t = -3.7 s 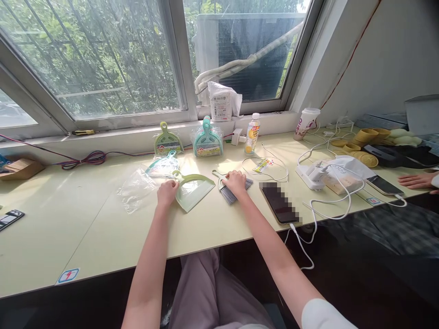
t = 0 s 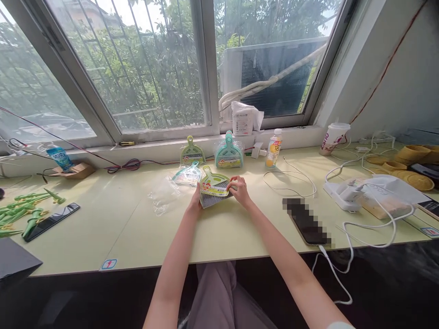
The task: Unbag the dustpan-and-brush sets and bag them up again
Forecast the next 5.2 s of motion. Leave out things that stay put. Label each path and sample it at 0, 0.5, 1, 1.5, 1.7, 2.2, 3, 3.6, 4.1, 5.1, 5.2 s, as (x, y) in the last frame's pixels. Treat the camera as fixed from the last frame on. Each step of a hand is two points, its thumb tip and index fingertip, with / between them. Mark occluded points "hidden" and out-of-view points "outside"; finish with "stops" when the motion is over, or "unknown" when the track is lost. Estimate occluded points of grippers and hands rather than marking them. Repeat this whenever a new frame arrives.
green dustpan: (214, 186) (218, 188) (217, 182) (218, 181) (220, 182) (213, 190) (218, 185) (222, 180) stops
green brush with grey bristles: (215, 189) (219, 191) (218, 184) (220, 183) (221, 184) (214, 191) (219, 186) (223, 181) stops
colourful printed label card: (217, 189) (221, 195) (220, 188) (223, 187) (224, 187) (218, 195) (222, 189) (227, 184) stops
clear plastic bag: (165, 196) (165, 196) (165, 196) (165, 196) (165, 196) (172, 192) (192, 174) (208, 170) (213, 169) (219, 168) (219, 170)
left hand: (200, 182)/(211, 185) (214, 191)/(212, 185) (213, 189)/(209, 181) (213, 186)/(208, 181) (191, 183)/(180, 180) (187, 193)/(189, 184) (199, 186)/(184, 174) (201, 185)/(196, 174) (209, 186)/(210, 178) (216, 187)/(221, 182) (213, 186)/(219, 180)
right hand: (230, 188)/(227, 192) (235, 183)/(231, 183) (225, 187)/(227, 185) (225, 186)/(229, 184) (227, 186)/(231, 184) (222, 191)/(225, 187) (226, 188)/(228, 185) (229, 184)/(231, 183) (227, 185)/(228, 185) (231, 183)/(232, 181) (230, 184)/(231, 181)

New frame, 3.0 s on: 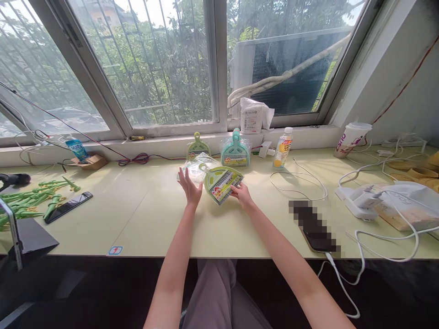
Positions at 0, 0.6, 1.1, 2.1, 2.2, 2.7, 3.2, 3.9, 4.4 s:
green dustpan: (222, 182) (226, 177) (223, 177) (226, 175) (225, 177) (228, 172) stops
green brush with grey bristles: (223, 183) (227, 178) (224, 179) (227, 175) (226, 177) (228, 173) stops
colourful printed label card: (225, 186) (230, 182) (227, 183) (231, 181) stops
clear plastic bag: (196, 170) (212, 166) (217, 166) (223, 165) (223, 167) (226, 166) (228, 167) (228, 169) (228, 171)
left hand: (202, 182)/(188, 169) (205, 181)/(200, 170) (212, 182)/(214, 174) (219, 184)/(225, 179) (217, 182)/(222, 177) (226, 189)/(227, 180) (228, 187)/(226, 179) (227, 188)/(225, 179) (222, 186)/(221, 175)
right hand: (229, 186)/(232, 183) (232, 182)/(234, 180) (231, 183)/(231, 182) (235, 181)/(236, 178) (234, 181)/(235, 179) (237, 180)/(238, 177) (237, 179)/(238, 177) (237, 179)/(238, 179) (235, 181)/(237, 180)

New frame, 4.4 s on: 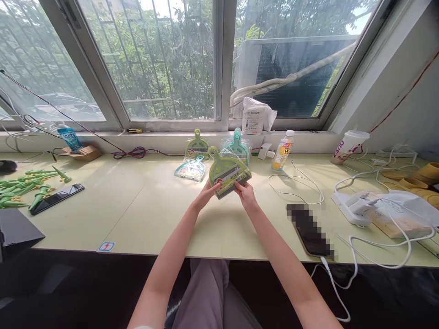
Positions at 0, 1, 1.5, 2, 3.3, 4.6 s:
green dustpan: (227, 173) (221, 174) (218, 176) (217, 182) (217, 178) (223, 177)
green brush with grey bristles: (228, 174) (221, 175) (218, 177) (217, 183) (218, 179) (224, 178)
colourful printed label card: (230, 179) (224, 180) (221, 181) (216, 187) (219, 183) (225, 181)
clear plastic bag: (228, 170) (221, 174) (218, 177) (217, 182) (218, 179) (224, 179)
left hand: (220, 186)/(221, 174) (216, 184)/(213, 177) (212, 183)/(210, 176) unknown
right hand: (234, 181)/(236, 180) (230, 183)/(231, 182) (231, 188)/(227, 185) (231, 188)/(229, 189) (234, 192)/(226, 192) (244, 183)/(241, 183)

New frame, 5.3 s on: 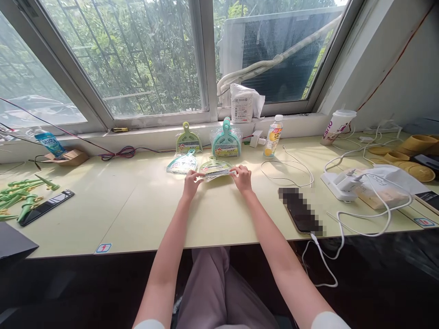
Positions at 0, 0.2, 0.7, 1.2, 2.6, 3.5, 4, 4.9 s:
green dustpan: (215, 169) (215, 168) (212, 170) (211, 173) (221, 163) (226, 142) stops
green brush with grey bristles: (215, 170) (215, 169) (212, 171) (211, 174) (221, 164) (226, 143) stops
colourful printed label card: (216, 173) (215, 171) (212, 174) (211, 176) (221, 170) (226, 149) stops
clear plastic bag: (215, 170) (215, 169) (212, 171) (211, 174) (221, 164) (226, 142) stops
teal dustpan: (182, 164) (182, 164) (182, 164) (182, 164) (182, 164) (182, 164) (182, 162) (219, 175)
teal brush with blue bristles: (182, 165) (182, 165) (182, 165) (182, 165) (182, 165) (182, 165) (182, 163) (219, 177)
colourful printed label card: (181, 168) (181, 168) (181, 168) (181, 168) (181, 168) (181, 168) (181, 167) (220, 184)
clear plastic bag: (182, 164) (182, 164) (182, 164) (182, 164) (182, 164) (182, 164) (182, 163) (219, 178)
left hand: (204, 180)/(205, 175) (201, 175)/(203, 177) (199, 172)/(200, 173) (200, 176)/(200, 176) (211, 171)/(209, 169) (214, 151)/(211, 148) (193, 169)/(190, 165) (208, 174)/(204, 171)
right hand: (232, 172)/(230, 172) (229, 174)/(229, 172) (225, 175)/(223, 176) (224, 176)/(226, 177) (235, 171)/(234, 167) (238, 152)/(241, 147) (235, 154)/(237, 147) (231, 176)/(230, 169)

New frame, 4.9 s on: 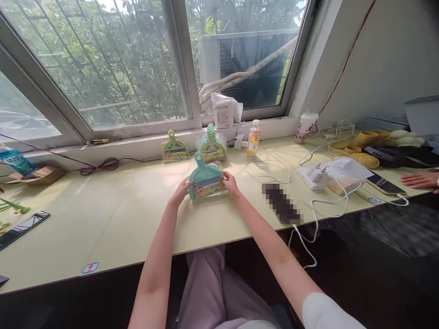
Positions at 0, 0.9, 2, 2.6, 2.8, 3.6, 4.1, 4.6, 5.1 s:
teal dustpan: (206, 179) (198, 171) (201, 173) (203, 174) (207, 178) (204, 186) (214, 177) (208, 177) (197, 181)
teal brush with blue bristles: (207, 181) (199, 173) (203, 175) (205, 176) (208, 179) (206, 186) (215, 178) (209, 178) (198, 183)
colourful printed label card: (209, 188) (203, 177) (207, 181) (209, 181) (213, 182) (213, 187) (221, 179) (214, 182) (250, 168)
clear plastic bag: (207, 182) (201, 174) (203, 175) (205, 177) (209, 182) (195, 187) (160, 193) (152, 194) (152, 194)
left hand: (196, 180)/(193, 177) (189, 178)/(193, 177) (196, 181)/(198, 177) (198, 183)/(201, 178) (197, 182)/(204, 182) (186, 178)/(184, 175) (155, 187)/(146, 188) (200, 181)/(200, 177) (183, 180)/(187, 179)
right hand: (218, 179)/(217, 173) (212, 179)/(212, 179) (217, 177)/(220, 175) (216, 176)/(218, 178) (217, 175)/(217, 177) (214, 178)/(214, 178) (225, 172)/(225, 172) (220, 174)/(220, 176) (250, 169)/(245, 170)

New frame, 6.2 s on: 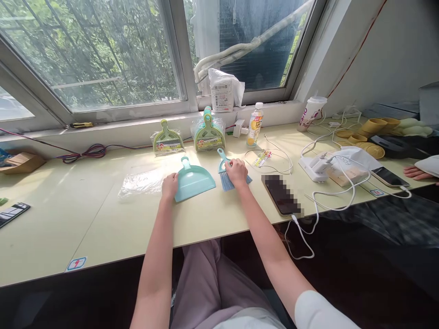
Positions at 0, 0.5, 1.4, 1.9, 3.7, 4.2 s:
teal dustpan: (193, 181) (193, 182) (219, 182) (215, 185) (199, 170) (198, 171)
teal brush with blue bristles: (231, 174) (233, 179) (219, 184) (215, 187) (200, 173) (198, 175)
colourful printed label card: (263, 158) (263, 158) (263, 158) (263, 158) hidden (205, 173)
left hand: (177, 174)/(180, 178) (177, 177)/(178, 177) (204, 181)/(203, 185) (197, 183)/(203, 183) (189, 169)/(191, 168) (188, 167)/(193, 167)
right hand: (227, 162)/(228, 166) (227, 171)/(230, 170) (212, 176)/(213, 175) (206, 180)/(208, 180) unknown

